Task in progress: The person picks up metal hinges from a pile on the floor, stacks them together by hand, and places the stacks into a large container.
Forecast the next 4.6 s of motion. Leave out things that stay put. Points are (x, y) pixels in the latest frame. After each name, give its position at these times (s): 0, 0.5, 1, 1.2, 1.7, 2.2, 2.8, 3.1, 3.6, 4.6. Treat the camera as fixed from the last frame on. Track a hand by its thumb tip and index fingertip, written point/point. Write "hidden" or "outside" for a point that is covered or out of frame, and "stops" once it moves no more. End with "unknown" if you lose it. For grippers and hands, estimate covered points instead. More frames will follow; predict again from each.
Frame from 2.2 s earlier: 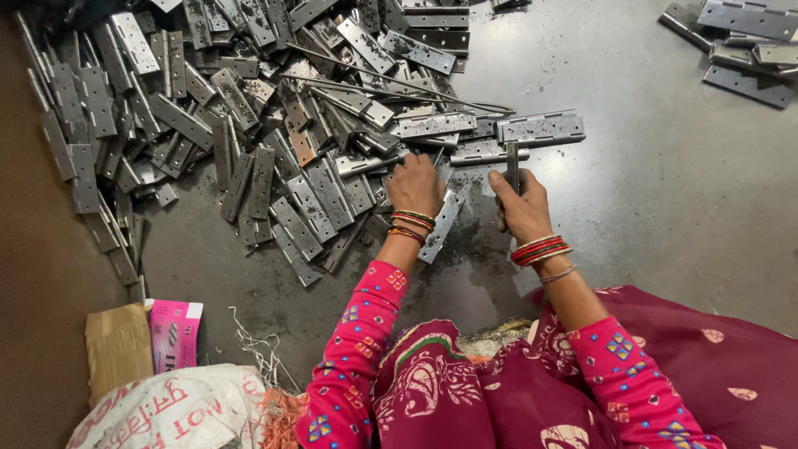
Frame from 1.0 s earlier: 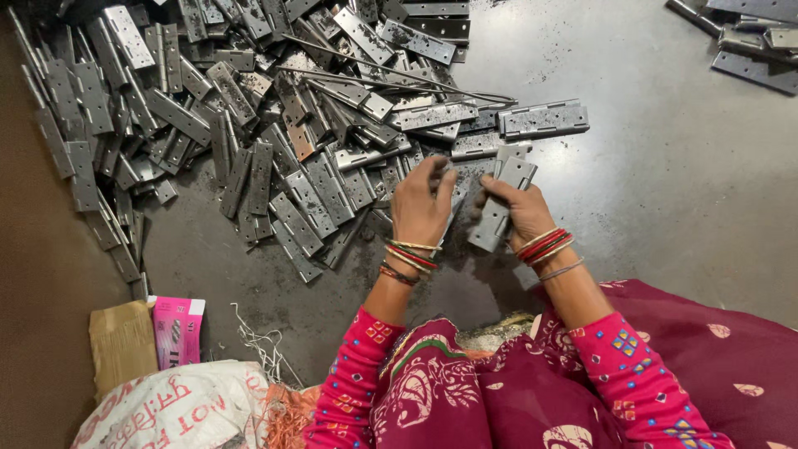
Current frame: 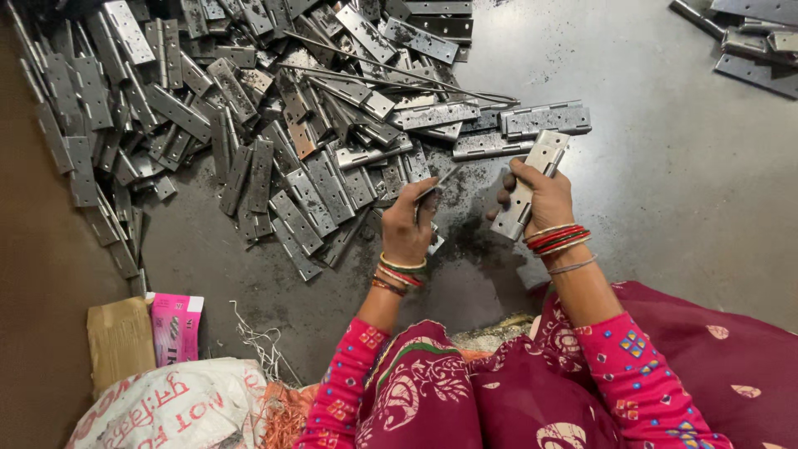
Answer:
stack of steel hinges: (530, 185) (502, 163) (519, 197) (530, 196) (526, 195) (527, 193) (519, 193) (521, 190) (539, 188) (538, 187)
steel hinge: (431, 190) (388, 191) hidden hidden hidden hidden hidden hidden hidden hidden
steel hinge: (436, 116) (436, 116) (436, 116) (443, 108) (444, 112) (437, 131) (458, 161) hidden hidden hidden
steel hinge: hidden hidden hidden hidden hidden hidden (417, 126) (436, 142) (439, 139) hidden
left hand: (435, 199)/(430, 184) (365, 174)/(385, 176) (464, 137)/(453, 120) (441, 134)/(439, 110) (433, 137)/(430, 120) (425, 120)/(425, 113) (459, 153)/(466, 140) (434, 146)/(451, 129) (435, 135)/(431, 129) (488, 120)/(486, 112)
right hand: (515, 161)/(517, 167) (511, 168)/(522, 154) (511, 169)/(505, 172) (520, 171)/(518, 173) (515, 172)/(515, 172) (515, 171)/(517, 172) (535, 153)/(517, 161) (523, 165)/(516, 162) (548, 159)/(529, 153) (545, 162)/(528, 150)

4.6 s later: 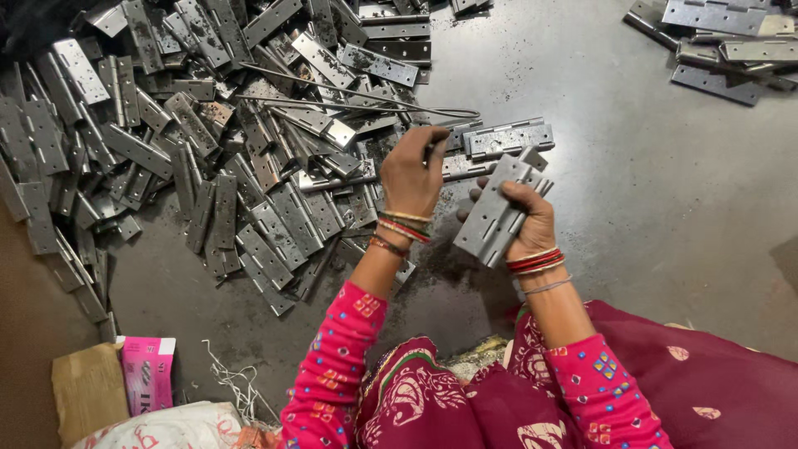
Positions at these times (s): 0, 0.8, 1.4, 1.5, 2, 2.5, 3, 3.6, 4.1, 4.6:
stack of steel hinges: (503, 208) (607, 187) (575, 187) (566, 188) (597, 189) (590, 192) (567, 192) (711, 98) hidden hidden
steel hinge: (509, 138) (502, 136) (479, 145) (537, 171) hidden hidden hidden hidden hidden hidden
steel hinge: hidden hidden (521, 131) (521, 131) (515, 133) (518, 128) (439, 146) hidden hidden hidden
steel hinge: (459, 167) (459, 167) (459, 167) (459, 167) (459, 167) (459, 167) (459, 167) (484, 166) (469, 163) (436, 158)
left hand: (448, 145)/(446, 137) (492, 152)/(483, 139) (480, 153)/(481, 141) (532, 168)/(531, 157) (500, 140)/(499, 132) (502, 126)/(504, 121) (442, 133)/(446, 127) (487, 171)/(477, 146) (443, 177)/(442, 156) (436, 182)/(428, 174)
right hand: (506, 184)/(491, 172) (632, 168)/(627, 149) (608, 156)/(585, 151) (604, 153)/(573, 150) (635, 160)/(620, 150) (623, 163)/(615, 156) (597, 167)/(585, 160) outside/(772, 58) (629, 114)/(641, 102) (563, 143)/(583, 121)

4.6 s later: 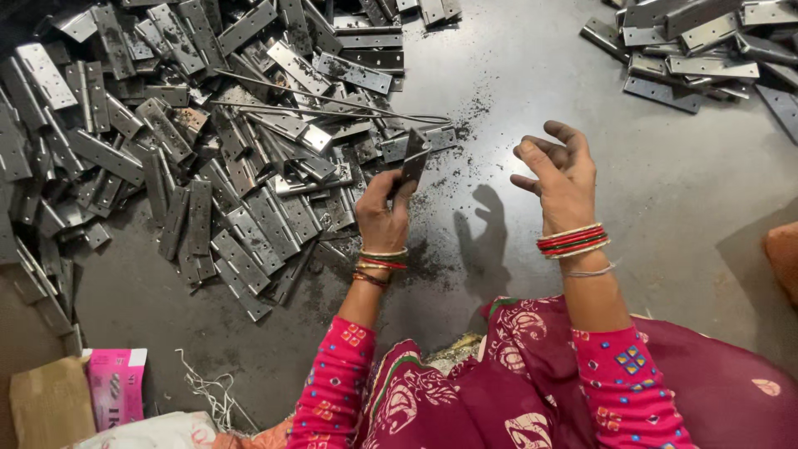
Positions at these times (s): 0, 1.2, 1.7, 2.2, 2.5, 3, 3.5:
stack of steel hinges: hidden (499, 186) (505, 184) (495, 194) (461, 213) stops
steel hinge: (421, 142) (434, 140) (404, 164) (397, 195) hidden hidden hidden
steel hinge: (272, 224) (272, 224) (272, 224) (272, 224) (272, 224) (269, 207) (273, 203)
left hand: (411, 186)/(404, 178) (425, 152)/(425, 135) (393, 165)/(391, 157) (410, 173)/(384, 167) (431, 190)/(423, 169) (298, 220)/(262, 219) (285, 214)/(275, 210)
right hand: (527, 147)/(545, 127) (507, 168)/(502, 158) (510, 163)/(506, 153) (491, 151)/(483, 164) (461, 177)/(452, 181) (447, 195)/(452, 192) (445, 196)/(449, 191)

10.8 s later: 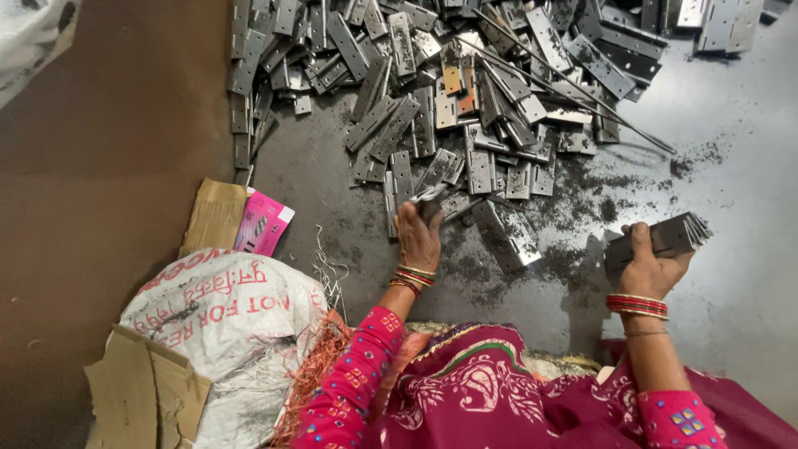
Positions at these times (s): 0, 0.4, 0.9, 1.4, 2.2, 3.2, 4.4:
stack of steel hinges: (658, 241) (651, 239) (576, 268) (578, 262) (580, 262) (576, 265) (559, 269)
steel hinge: (401, 177) (401, 177) (401, 177) (399, 181) (380, 202) (398, 181) hidden
steel hinge: (435, 172) (435, 172) (435, 172) (435, 172) (435, 172) (435, 172) (419, 162)
left hand: (435, 208)/(415, 201) (444, 203)/(424, 202) (517, 223)/(493, 216) (418, 192)/(392, 189) (392, 202)/(365, 197) (405, 193)/(396, 193) (419, 172)/(413, 167)
right hand: (643, 222)/(667, 226) (637, 219)/(660, 221) (570, 243)/(562, 239) (574, 240)/(569, 241) (576, 239)/(571, 240) (577, 236)/(570, 237) (571, 250)/(558, 246)

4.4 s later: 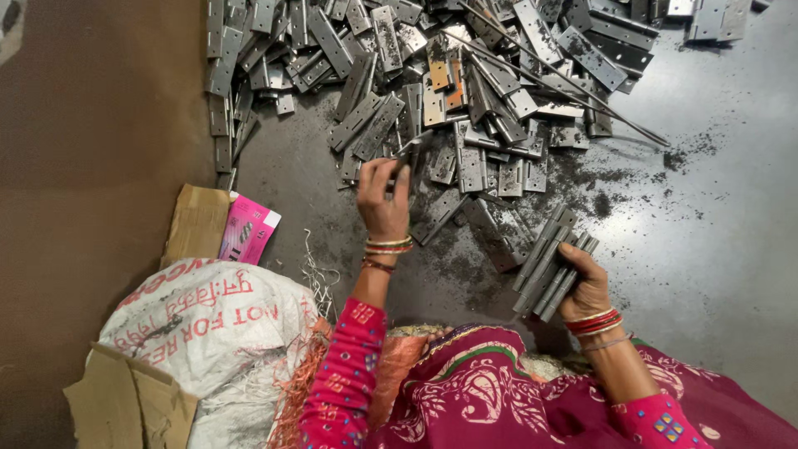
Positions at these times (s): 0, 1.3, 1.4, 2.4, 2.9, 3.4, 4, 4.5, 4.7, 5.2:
stack of steel hinges: (554, 264) (556, 264) (557, 262) (553, 261) (555, 260) (552, 271) (571, 263) (581, 260) (581, 255) hidden
steel hinge: (439, 216) (443, 220) (443, 220) (379, 212) (379, 205) hidden hidden hidden hidden hidden
open steel hinge: (497, 233) (497, 233) (497, 233) (497, 233) (497, 233) (497, 233) (502, 239) (467, 227) (454, 247) (440, 246)
left hand: (408, 169)/(402, 165) (472, 216)/(463, 202) (450, 223)/(437, 206) (371, 217)/(365, 218) (369, 204)/(365, 210) (476, 219)/(473, 214) (491, 228)/(479, 223) (440, 219)/(427, 208) (409, 224)/(408, 217) (407, 223)/(403, 215)
right hand: (565, 245)/(552, 241) (578, 252)/(551, 237) (578, 247)/(555, 234) (570, 248)/(553, 239) (573, 243)/(553, 232) (578, 250)/(549, 238) (600, 244)/(574, 233) (613, 242)/(585, 228) (621, 239)/(593, 225) outside

